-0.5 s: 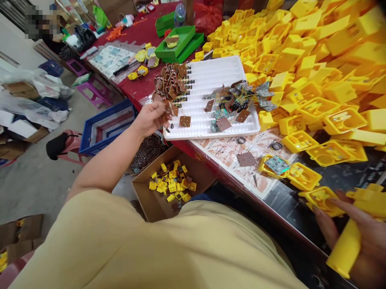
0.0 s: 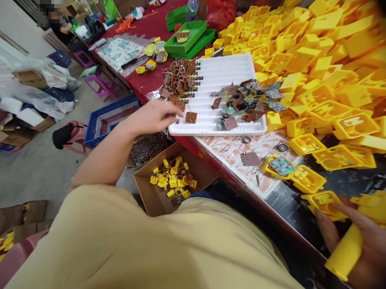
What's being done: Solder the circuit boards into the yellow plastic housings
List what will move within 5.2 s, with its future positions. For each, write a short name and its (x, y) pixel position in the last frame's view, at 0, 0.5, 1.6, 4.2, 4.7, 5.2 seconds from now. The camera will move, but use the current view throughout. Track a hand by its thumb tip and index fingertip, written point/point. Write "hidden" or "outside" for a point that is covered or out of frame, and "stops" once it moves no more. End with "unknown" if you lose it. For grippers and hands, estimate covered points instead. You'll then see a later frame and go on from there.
yellow housing with circuit board: (279, 167) (279, 167) (282, 163) (291, 165) (291, 164) (288, 165)
yellow plastic housing: hidden hidden (347, 211) (294, 199) stops
left hand: (176, 119)/(183, 117) (170, 136)/(170, 139) (290, 188)/(318, 164) (304, 184)/(277, 186) (299, 183)/(277, 186) (270, 183)/(260, 181)

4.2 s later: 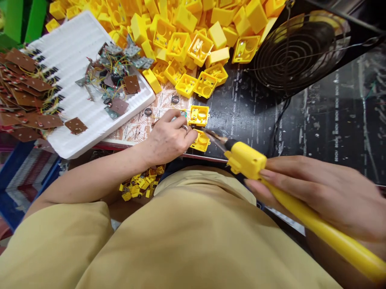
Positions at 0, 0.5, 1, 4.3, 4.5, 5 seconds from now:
yellow soldering gun: (247, 161) (254, 156) (255, 153) (310, 134) (296, 90) (234, 98)
yellow plastic housing: (205, 85) (205, 85) (205, 85) (205, 85) (205, 85) (220, 126)
yellow plastic housing: (186, 85) (186, 85) (186, 85) (186, 85) (186, 84) (184, 112)
left hand: (192, 127)/(186, 140) (191, 129)/(186, 140) (175, 144)/(174, 145) (153, 162)/(157, 148) (191, 102)/(193, 81) (184, 129)/(203, 110)
right hand: (249, 181)/(251, 182) (256, 175)/(254, 169) (256, 174)/(261, 148) (298, 156)/(380, 112) (255, 128)/(257, 111) (218, 133)/(213, 120)

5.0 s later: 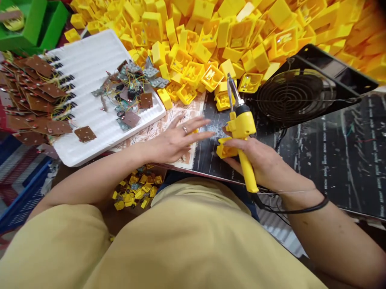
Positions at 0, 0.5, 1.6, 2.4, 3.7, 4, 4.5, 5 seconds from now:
yellow soldering gun: (242, 126) (244, 130) (238, 132) (249, 127) (206, 114) (211, 119) (215, 118) (222, 111)
yellow plastic housing: (226, 148) (223, 148) (228, 155) (232, 150) hidden hidden hidden (216, 146)
yellow plastic housing: (194, 131) (204, 148) (214, 148) stops
green circuit board: hidden hidden hidden hidden (185, 142) (186, 144) (188, 150) (159, 151)
left hand: (192, 147)/(212, 132) (201, 146)/(206, 125) (188, 152)/(189, 135) unknown
right hand: (225, 154)/(222, 143) (224, 157)/(224, 145) (217, 160)/(216, 146) (223, 158)/(224, 138) (189, 144)/(188, 136) (191, 147)/(189, 139) (193, 155)/(198, 141) (188, 155)/(193, 133)

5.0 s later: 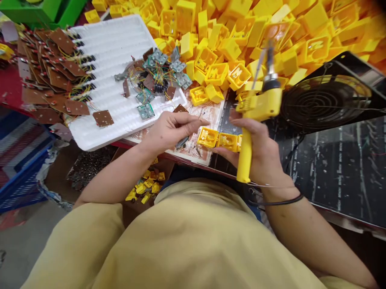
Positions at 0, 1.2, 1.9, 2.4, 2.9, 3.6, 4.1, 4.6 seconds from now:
yellow soldering gun: (261, 105) (258, 176) (271, 175) (278, 170) (263, 170) (281, 167) (288, 134) (255, 125)
yellow plastic housing: (241, 143) (261, 145) (261, 145) (261, 145) (261, 145) (261, 145) (259, 146) (241, 141)
green circuit board: (182, 142) hidden hidden hidden hidden hidden hidden (195, 141)
left hand: (208, 127)/(209, 127) (201, 144)/(203, 146) (204, 145)/(204, 147) (206, 136)/(204, 139) (209, 136)/(208, 138) (208, 136)/(207, 142) (207, 129)/(208, 129) unknown
right hand: (211, 150)/(223, 126) (263, 194)/(268, 193) (281, 199)/(294, 186) (280, 188)/(284, 171) (269, 185)/(271, 186) (276, 184)/(280, 181) (266, 163)/(264, 154) (227, 153)/(233, 140)

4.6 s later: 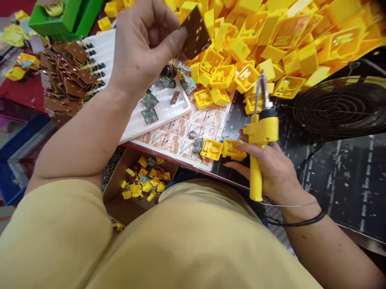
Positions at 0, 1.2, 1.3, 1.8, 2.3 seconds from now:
yellow soldering gun: (262, 132) (344, 106) (335, 116) (277, 135) hidden
yellow plastic housing: (246, 147) (279, 157) stops
yellow plastic housing: (232, 149) (242, 153) (242, 153) (236, 151) (232, 150)
right hand: (230, 160)/(236, 147) (261, 139)/(291, 129) (258, 146)/(293, 134) (239, 158)/(248, 151) unknown

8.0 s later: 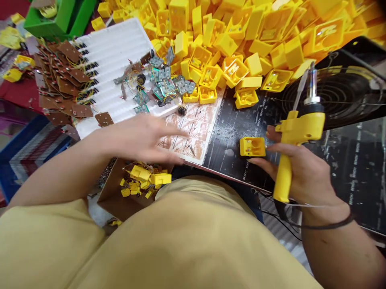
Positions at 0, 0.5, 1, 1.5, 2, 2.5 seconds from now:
yellow soldering gun: (300, 128) (283, 133) (293, 135) (287, 144) (266, 135) (272, 133)
yellow plastic housing: (253, 147) (255, 154) (262, 156) (255, 162) (249, 157) (256, 157)
yellow plastic housing: (207, 96) (227, 142) (242, 148) (229, 146) (234, 147) (240, 148)
yellow plastic housing: (191, 95) (203, 120) (198, 124) (198, 124) (211, 127) (213, 131)
left hand: (186, 161)/(193, 141) (213, 136)/(209, 138) (228, 152)/(245, 152) (234, 162)/(228, 139) (213, 140)/(220, 116) (224, 143)/(211, 126)
right hand: (250, 156)/(260, 148) (241, 160)/(256, 150) (247, 162)/(259, 149) (242, 168)/(254, 156) (229, 158)/(236, 149) (236, 159)/(242, 147)

